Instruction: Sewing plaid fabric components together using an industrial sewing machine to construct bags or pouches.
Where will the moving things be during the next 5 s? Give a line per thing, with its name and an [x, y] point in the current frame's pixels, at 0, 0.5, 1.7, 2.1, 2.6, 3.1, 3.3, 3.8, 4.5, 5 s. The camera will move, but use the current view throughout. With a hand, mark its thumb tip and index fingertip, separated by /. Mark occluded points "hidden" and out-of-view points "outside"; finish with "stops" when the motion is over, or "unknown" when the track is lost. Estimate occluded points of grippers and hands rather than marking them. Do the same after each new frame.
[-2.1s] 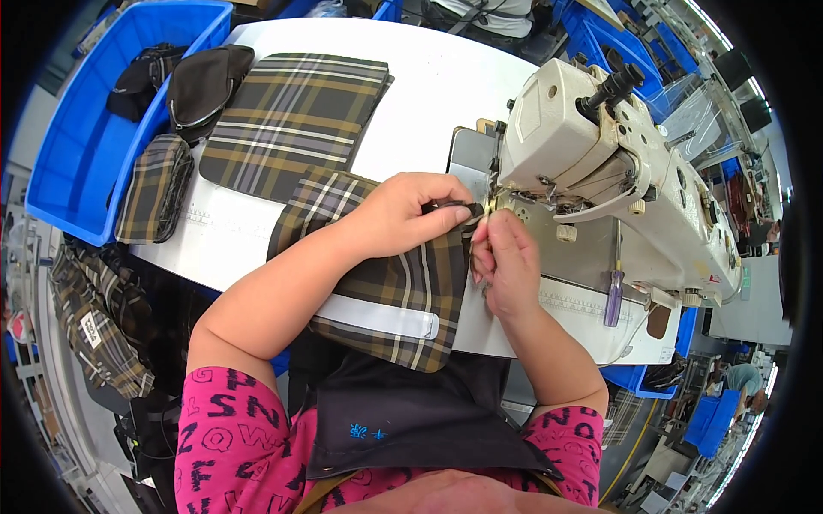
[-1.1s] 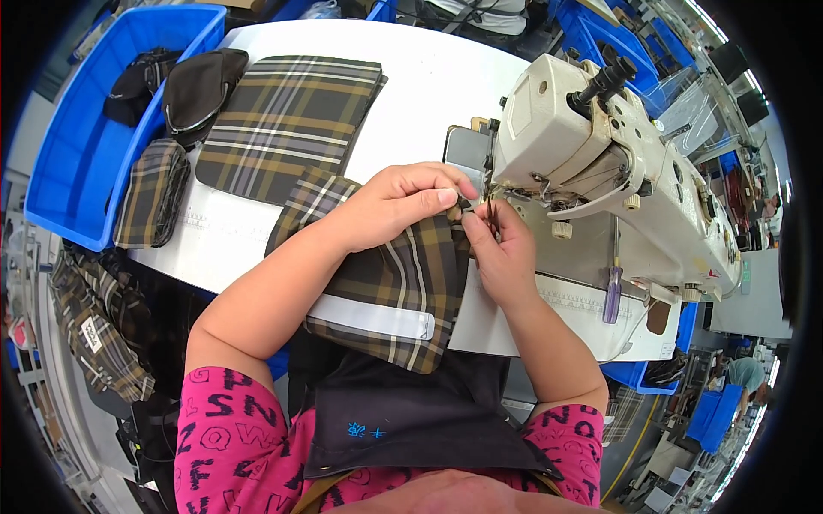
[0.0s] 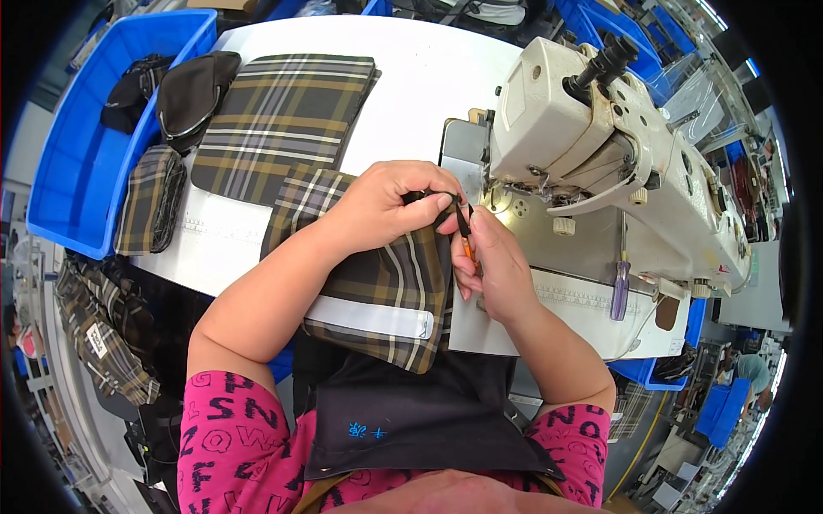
orange-handled thread snips: [469, 239] [471, 236] [505, 216] [495, 222] [495, 240] [467, 244] [465, 244] [468, 245] [474, 260] [476, 260]
left hand: [440, 201]/[456, 200] [447, 206]/[459, 205] [449, 209]/[458, 203] [448, 203]/[440, 207] [445, 189]/[446, 203] [445, 193]/[466, 202] [446, 195]/[468, 204] [448, 195]/[470, 205] [451, 215]/[438, 225] [448, 219]/[445, 230]

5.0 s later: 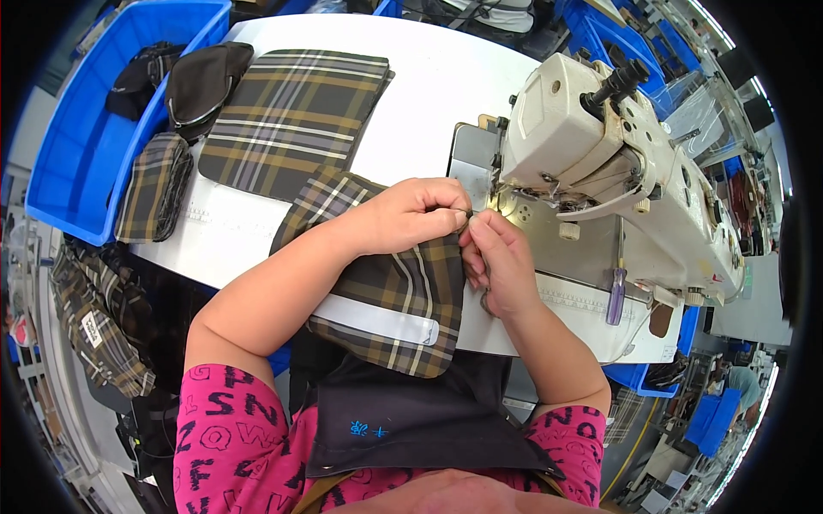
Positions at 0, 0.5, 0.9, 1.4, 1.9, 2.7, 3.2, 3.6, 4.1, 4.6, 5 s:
plaid fabric piece with white strip: [379, 279] [378, 277] [377, 277] [378, 272] [377, 272] [381, 277] [379, 277] [375, 272] [391, 262] [393, 262] [378, 263]
plaid fabric backing panel: hidden hidden hidden hidden hidden hidden hidden [455, 293] [455, 293] [465, 266] [473, 244]
orange-handled thread snips: [482, 261] [482, 260] [495, 230] [494, 225] [484, 259] [475, 245] [480, 253] [493, 239] [539, 251] [566, 282] [566, 282]
left hand: [457, 220]/[452, 231] [458, 221]/[457, 229] [457, 227]/[455, 236] [449, 196]/[443, 210] [447, 191]/[456, 208] [455, 206]/[450, 222] [461, 214]/[453, 226] [454, 189]/[453, 200] [464, 182]/[467, 186] [466, 186]/[467, 192] [452, 182]/[452, 193]
right hand: [472, 220]/[465, 245] [473, 217]/[465, 244] [492, 207]/[478, 218] [465, 218]/[469, 226] [497, 239]/[465, 242] [486, 214]/[460, 237] [479, 214]/[466, 235] [497, 211]/[477, 228] [519, 249]/[528, 233] [483, 251]/[494, 217] [474, 250]/[484, 243]

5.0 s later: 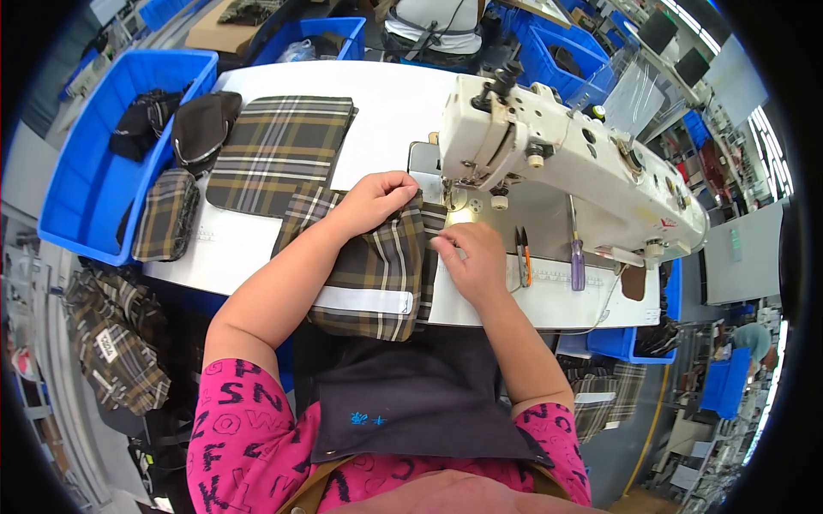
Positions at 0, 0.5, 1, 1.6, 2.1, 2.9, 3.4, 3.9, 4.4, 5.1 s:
plaid fabric piece with white strip: [361, 263] [353, 263] [316, 235] [320, 255] [320, 239] [310, 288] [366, 272] [379, 270] [381, 261] [386, 249]
plaid fabric backing panel: [432, 231] [436, 256] [412, 271] [404, 282] [409, 286] [386, 286] [438, 292] hidden hidden hidden
left hand: [413, 190]/[415, 199] [426, 187]/[424, 183] [388, 141]/[394, 144] [406, 170]/[419, 156] [268, 221]/[244, 226] [339, 199]/[329, 196] [411, 211]/[408, 202] [426, 206]/[406, 210] [424, 210]/[410, 213] [420, 193]/[430, 187]
right hand: [437, 241]/[446, 235] [421, 249]/[430, 249] [411, 250]/[418, 233] [375, 234]/[387, 225] [385, 232]/[389, 230] [365, 260]/[363, 232] [436, 275]/[433, 241] [446, 278]/[446, 262] [452, 251]/[472, 240] [439, 274]/[425, 255]

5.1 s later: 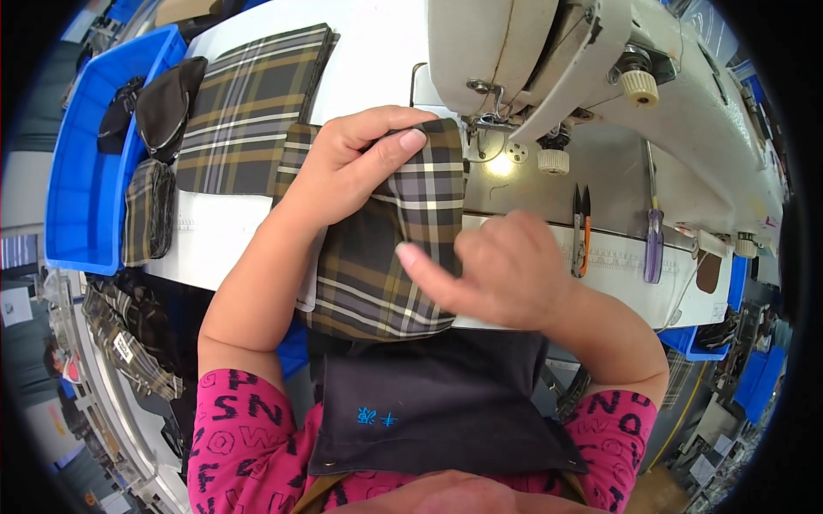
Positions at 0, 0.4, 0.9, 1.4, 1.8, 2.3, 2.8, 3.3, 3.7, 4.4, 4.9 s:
plaid fabric piece with white strip: [373, 231] [373, 240] [375, 239] [374, 238] [372, 241] [374, 242] [384, 224] [384, 224] [387, 224] [388, 221] [375, 242]
left hand: [419, 140]/[437, 128] [443, 169]/[435, 159] [444, 169]/[433, 157] [442, 166]/[431, 157] [440, 167]/[431, 158] [439, 165]/[430, 154] [452, 140]/[448, 108] [451, 138]/[444, 107] [453, 139]/[449, 119] [456, 136]/[449, 111] [442, 169]/[445, 142]
right hand: [457, 261]/[431, 239] [435, 296]/[425, 275] [443, 303]/[435, 281] [446, 291]/[431, 257] [448, 274]/[462, 198] [448, 270]/[461, 195] [462, 238]/[477, 169] [463, 235]/[478, 166] [464, 237]/[479, 167] [467, 231]/[483, 167] [468, 240]/[469, 198]

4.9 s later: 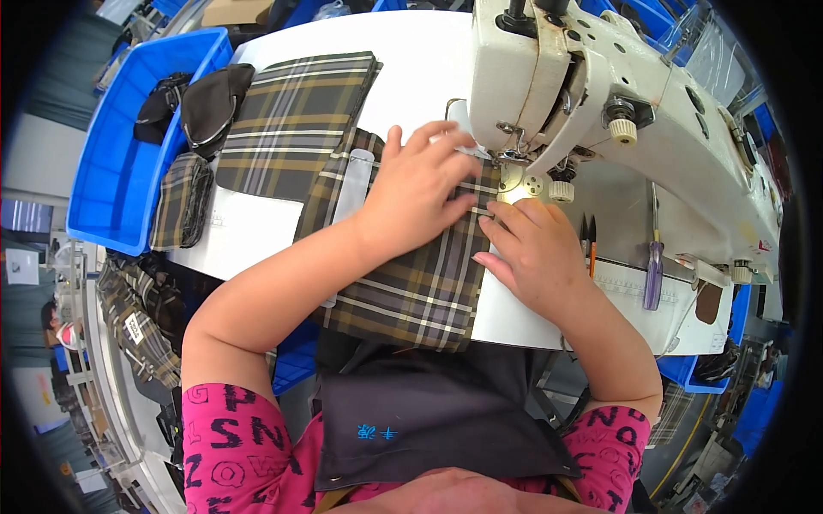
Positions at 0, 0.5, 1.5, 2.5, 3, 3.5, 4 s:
plaid fabric piece with white strip: [401, 257] [397, 249] [399, 226] stops
left hand: [467, 195]/[471, 172] [471, 216]/[487, 185] [446, 326]/[456, 305] [454, 320]/[453, 302] [441, 314]/[463, 313] [441, 320]/[465, 313] [447, 322]/[461, 316]
right hand: [485, 261]/[489, 223] [489, 258]/[492, 223] [495, 342]/[489, 324] [478, 336]/[481, 323] [465, 345]/[458, 324] [490, 342]/[482, 324] [493, 330]/[487, 317]

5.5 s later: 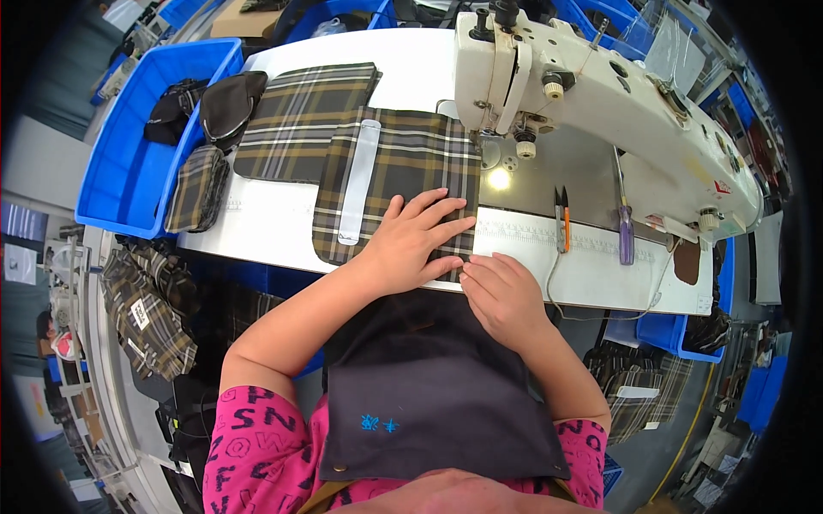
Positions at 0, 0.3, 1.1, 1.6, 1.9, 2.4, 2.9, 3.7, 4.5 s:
plaid fabric piece with white strip: [396, 188] [397, 173] [402, 131] [404, 108] [404, 96] [405, 95] [411, 93] [389, 121] [394, 283]
left hand: [454, 263]/[472, 220] [458, 245]/[473, 204] [465, 190]/[460, 161] [462, 157]/[463, 131] [460, 143]/[463, 123] [468, 137]/[470, 114] [481, 138]/[485, 111] [450, 171]/[455, 138] [324, 287]/[342, 271]
right hand: [470, 290]/[468, 279] [474, 273]/[473, 258] [485, 228]/[479, 205] [491, 199]/[482, 178] [493, 198]/[483, 170] [497, 200]/[483, 171] [502, 198]/[482, 172] [485, 272]/[467, 248] [451, 316]/[442, 311]

